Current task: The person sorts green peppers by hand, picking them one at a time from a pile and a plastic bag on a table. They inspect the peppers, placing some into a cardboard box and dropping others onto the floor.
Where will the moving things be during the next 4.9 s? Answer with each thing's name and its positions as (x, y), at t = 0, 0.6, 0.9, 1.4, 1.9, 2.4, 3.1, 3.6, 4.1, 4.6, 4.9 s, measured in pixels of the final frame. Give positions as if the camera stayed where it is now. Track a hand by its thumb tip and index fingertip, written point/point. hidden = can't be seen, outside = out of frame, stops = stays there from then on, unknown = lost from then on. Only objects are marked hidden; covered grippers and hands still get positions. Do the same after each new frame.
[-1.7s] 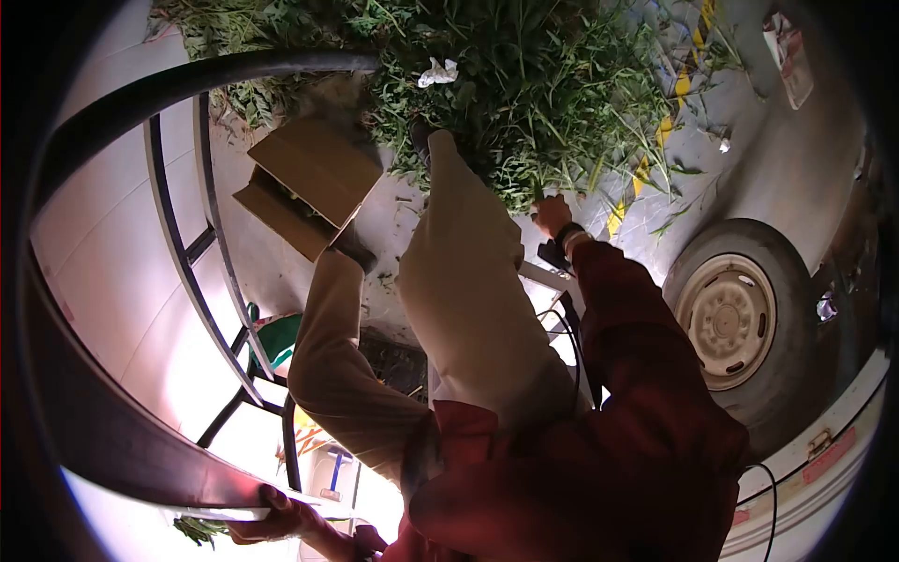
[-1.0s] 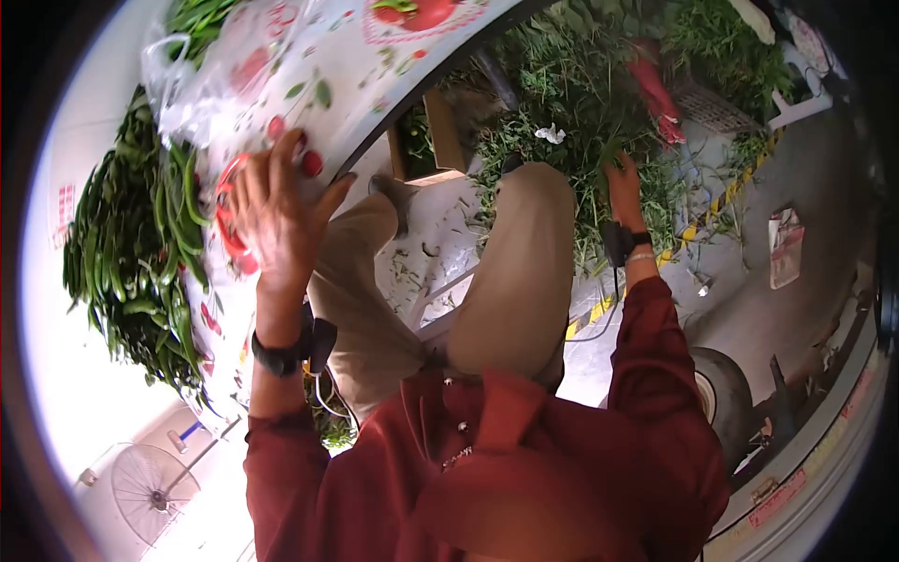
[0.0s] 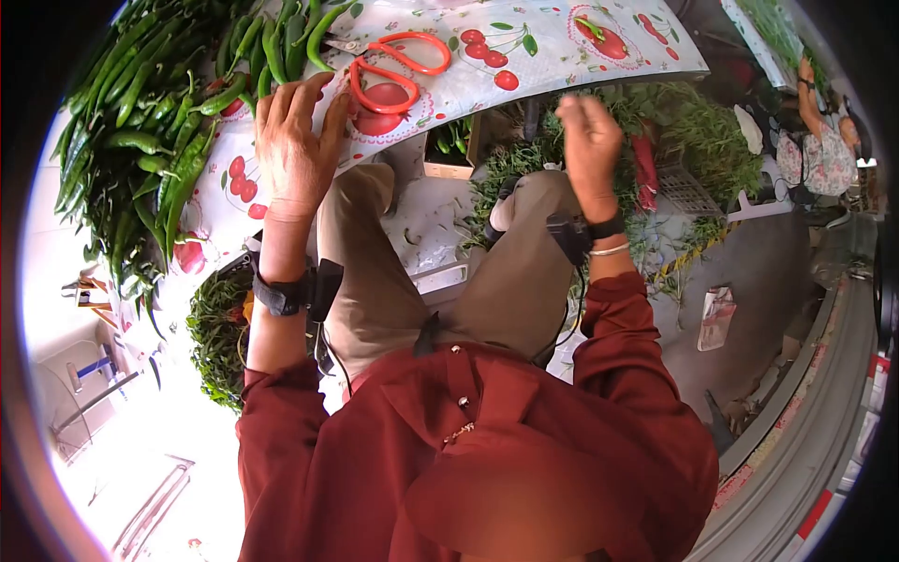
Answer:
small green pepper piece: (591, 30) (586, 26) (586, 26) (585, 25) (585, 25) (586, 27) (587, 24) outside stops
left hand: (342, 98)/(330, 77) (333, 101)/(327, 82) (330, 103)/(325, 82) (322, 104)/(320, 84) (316, 101)/(311, 83) (311, 105)/(304, 85) (311, 105)/(308, 88) (315, 107)/(311, 90) (318, 105)/(317, 94) stops
right hand: (568, 102)/(568, 118) (605, 14)/(602, 28) (602, 15)/(602, 32) (604, 17)/(605, 34) (604, 18)/(608, 37) (602, 18)/(604, 32) (600, 20)/(599, 22) (441, 32)/outside (505, 22)/outside (647, 40)/(646, 17) (497, 26)/outside

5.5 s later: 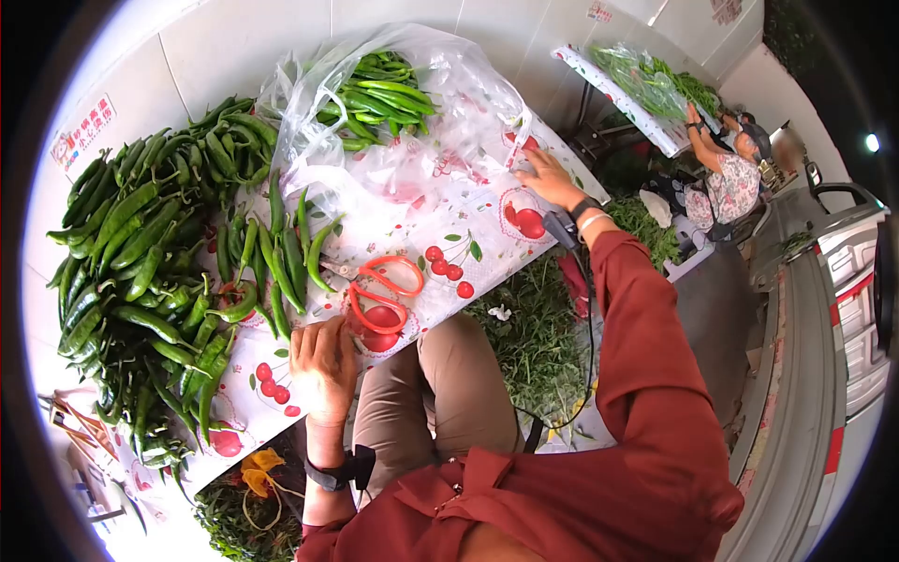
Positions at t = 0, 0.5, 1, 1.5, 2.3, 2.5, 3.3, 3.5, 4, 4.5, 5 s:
clear plastic bag of green peppers: (396, 112) (379, 112) (388, 112) (387, 155) stops
right hand: (517, 176)/(525, 150) (437, 117)/(440, 86) (460, 126)/(459, 125) (483, 193)/(481, 184) (516, 137)/(513, 135) (544, 180)/(541, 174) (535, 341)/(533, 335) (502, 332)/(500, 326) (425, 273)/(422, 256) (473, 311)/(473, 311) (542, 264)/(552, 277)

